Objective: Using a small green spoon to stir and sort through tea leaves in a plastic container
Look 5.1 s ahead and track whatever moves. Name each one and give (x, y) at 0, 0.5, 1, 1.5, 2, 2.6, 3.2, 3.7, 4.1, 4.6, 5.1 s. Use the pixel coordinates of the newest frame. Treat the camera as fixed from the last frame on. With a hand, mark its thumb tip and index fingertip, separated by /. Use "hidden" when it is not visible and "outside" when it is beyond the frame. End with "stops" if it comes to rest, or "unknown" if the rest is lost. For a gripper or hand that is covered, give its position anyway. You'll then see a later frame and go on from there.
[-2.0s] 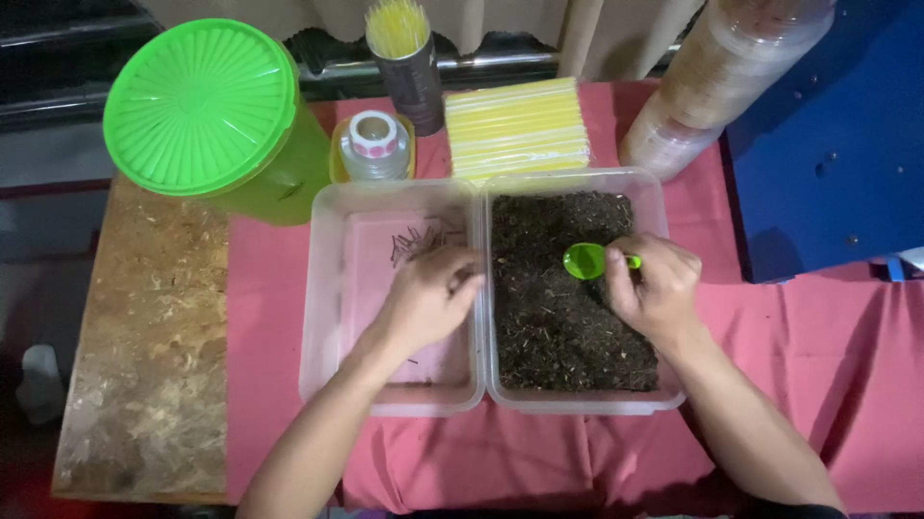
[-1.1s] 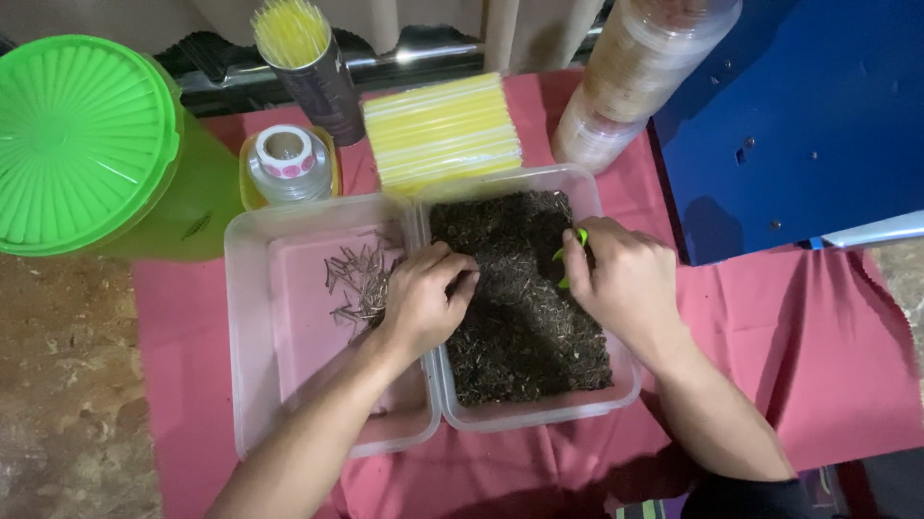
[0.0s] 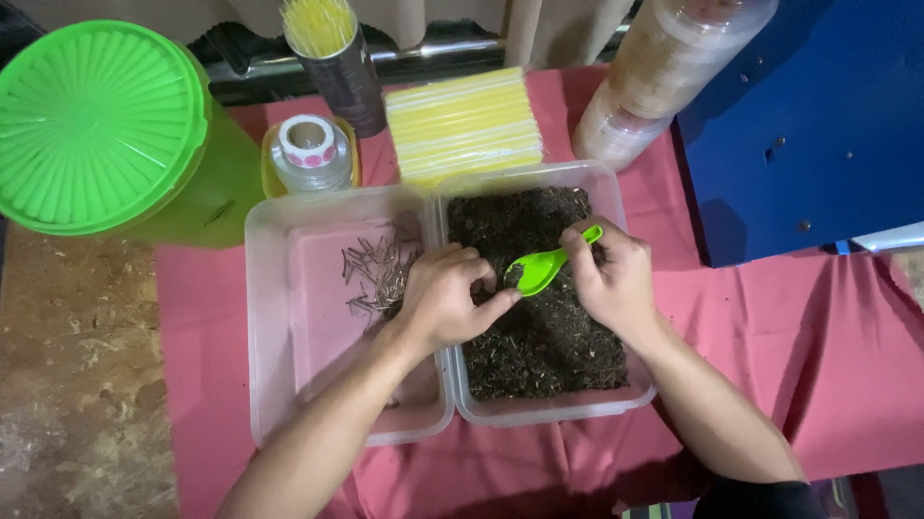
small green plastic spoon: (544, 267) (537, 266) (543, 273) (536, 275) (579, 222) (583, 202) (590, 207) (597, 244) (584, 258) (577, 268) (579, 283)
left hand: (516, 288)/(486, 288) (502, 286)/(497, 283) (493, 265)/(493, 260) (491, 262)/(489, 263) stops
right hand: (568, 231)/(561, 243) (565, 235)/(558, 243) (556, 266)/(558, 269) (547, 253)/(543, 245) (588, 221)/(586, 218) (594, 221)/(586, 208) (600, 221)/(591, 209) (586, 248)/(587, 242) (574, 262)/(579, 272) (578, 276)/(593, 286) (597, 244)/(603, 271)

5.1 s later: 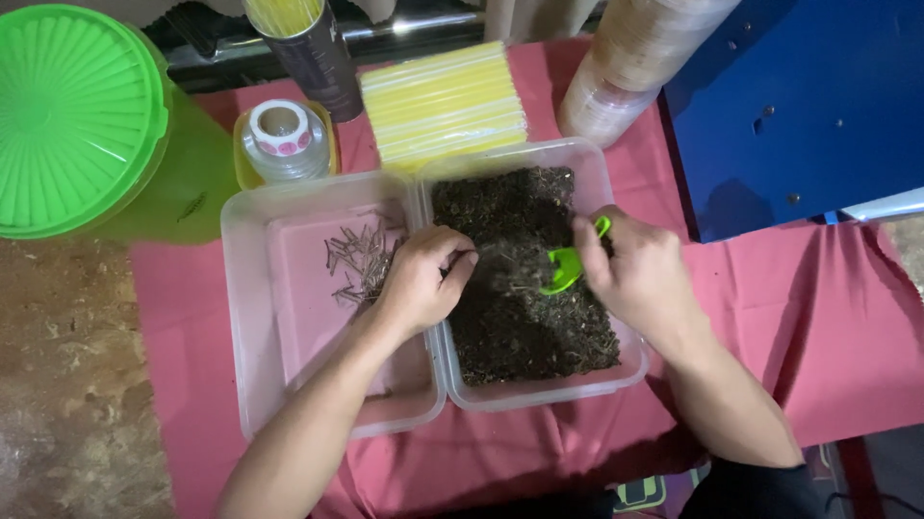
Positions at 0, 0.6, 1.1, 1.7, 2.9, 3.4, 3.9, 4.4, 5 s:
small green plastic spoon: (567, 265) (571, 258) (530, 258) (528, 242) (507, 275) (509, 305) (518, 276) (513, 284) (501, 274)
left hand: (476, 253)/(474, 251) (482, 257)/(482, 254) (471, 242)/(476, 243) (470, 255)/(467, 249) (463, 278)/(463, 269) (457, 251)/(456, 241) (460, 250)/(463, 243) stops
right hand: (585, 225)/(591, 252) (592, 222)/(593, 235) (548, 242)/(548, 241) (542, 239)/(540, 231) (528, 264)/(521, 259) (529, 278)/(520, 280) (530, 259)/(531, 246) (528, 260)/(519, 256) (520, 253)/(509, 247)

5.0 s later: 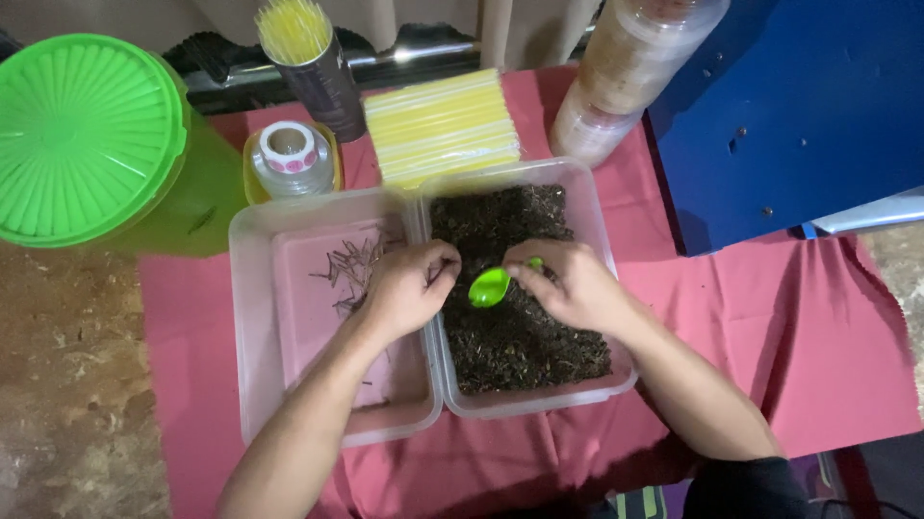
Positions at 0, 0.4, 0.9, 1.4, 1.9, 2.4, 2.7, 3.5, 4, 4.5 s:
small green plastic spoon: (494, 284) (529, 266) (510, 280) (526, 278) (512, 266) (501, 271) (499, 272) (504, 310) (506, 299) (539, 263)
left hand: (457, 268)/(458, 261) (458, 265)/(461, 256) (457, 264)/(462, 254) (457, 264)/(460, 257) (469, 274)/(461, 276) (472, 287)/(462, 281) (470, 283)/(465, 276) (460, 277)/(456, 281) (456, 275)/(454, 275) (452, 271)/(455, 273)
right hand: (512, 264)/(501, 258) (546, 260)/(539, 252) (525, 284)/(521, 289) (538, 248)/(536, 259) (540, 237)/(534, 243) (526, 247)/(519, 253) (519, 253)/(514, 252) (520, 316)/(525, 325) (522, 295)/(520, 303) (553, 261)/(547, 253)

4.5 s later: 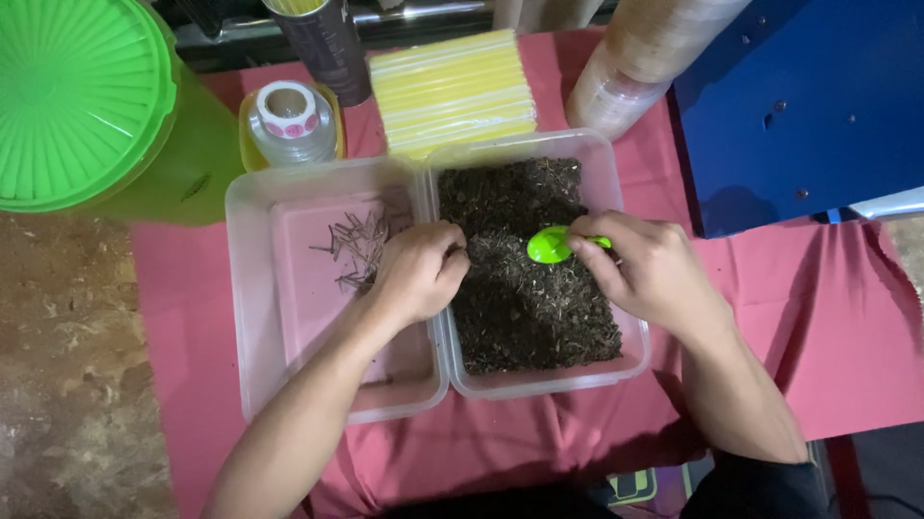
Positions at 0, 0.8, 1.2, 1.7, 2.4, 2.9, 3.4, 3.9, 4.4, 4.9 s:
small green plastic spoon: (556, 245) (533, 289) (525, 287) (557, 282) (532, 256) (546, 280) (541, 296) (544, 265) (542, 293) (574, 240)
right hand: (571, 244)/(565, 235) (541, 269)/(547, 268) (525, 261)/(534, 265) (562, 265)/(572, 264) (546, 242)/(549, 240) (557, 264)/(560, 261) (547, 277)/(553, 278) (556, 235)/(557, 243) (540, 268)/(547, 280) (592, 212)/(591, 222)

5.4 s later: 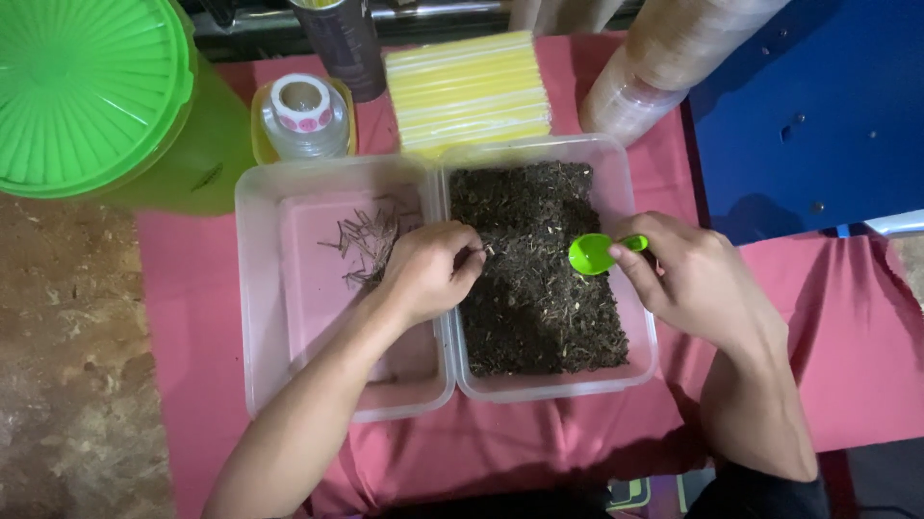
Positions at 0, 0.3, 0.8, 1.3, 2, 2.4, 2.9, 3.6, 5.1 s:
small green plastic spoon: (598, 252) (584, 208) (594, 237) (587, 307) (573, 280) (603, 271) (571, 253) (584, 266) (564, 286)
left hand: (478, 254)/(477, 254) (483, 252)/(478, 253) (482, 254)/(480, 251) (478, 253)/(476, 255) (478, 253)/(474, 257) (480, 255)/(475, 248) (474, 253)/(473, 244) (436, 290)/(437, 281) (531, 292)/(525, 285)
right hand: (617, 252)/(626, 248) (614, 214)/(609, 208) (622, 223)/(621, 213) (584, 280)/(581, 277) (567, 260)/(577, 271) (607, 252)/(618, 248) (591, 241)/(595, 233) (598, 248)/(599, 241) (575, 253)/(578, 258)

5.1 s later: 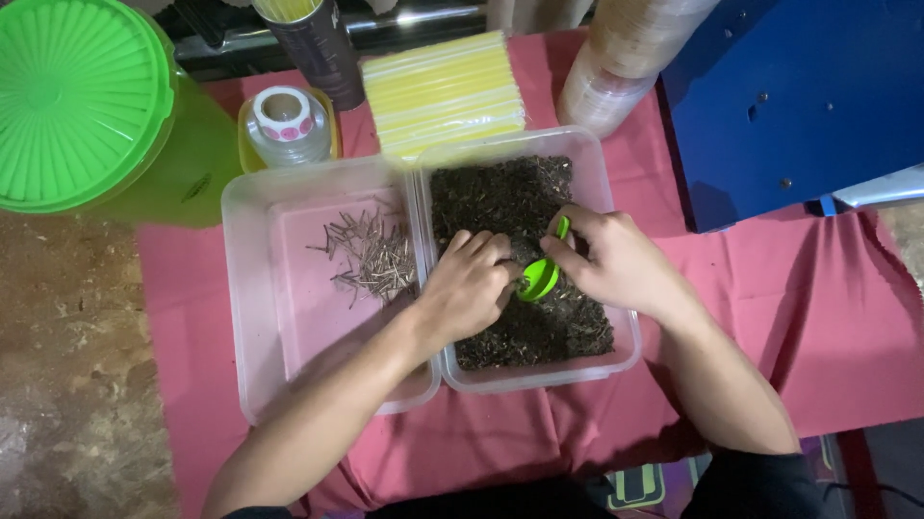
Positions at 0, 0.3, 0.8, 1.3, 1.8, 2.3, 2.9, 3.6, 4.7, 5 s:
small green plastic spoon: (541, 274) (555, 269) (548, 256) (569, 220) (554, 245) (535, 247) (503, 188) (514, 200) (519, 198) (520, 221)
left hand: (514, 283)/(509, 277) (511, 268)/(501, 267) (480, 255)/(471, 260) (468, 231)/(466, 225) (441, 242)/(442, 247) (400, 291)/(389, 291) (470, 240)/(464, 235) (466, 241)/(468, 235) stops
right hand: (550, 241)/(553, 246) (564, 242)/(568, 241) (562, 241)/(561, 237) (574, 215)/(581, 211) (564, 228)/(564, 228) (548, 236)/(549, 232) (528, 189)/(520, 182) (538, 183)/(531, 175) (545, 202)/(533, 191) (547, 208)/(537, 202)

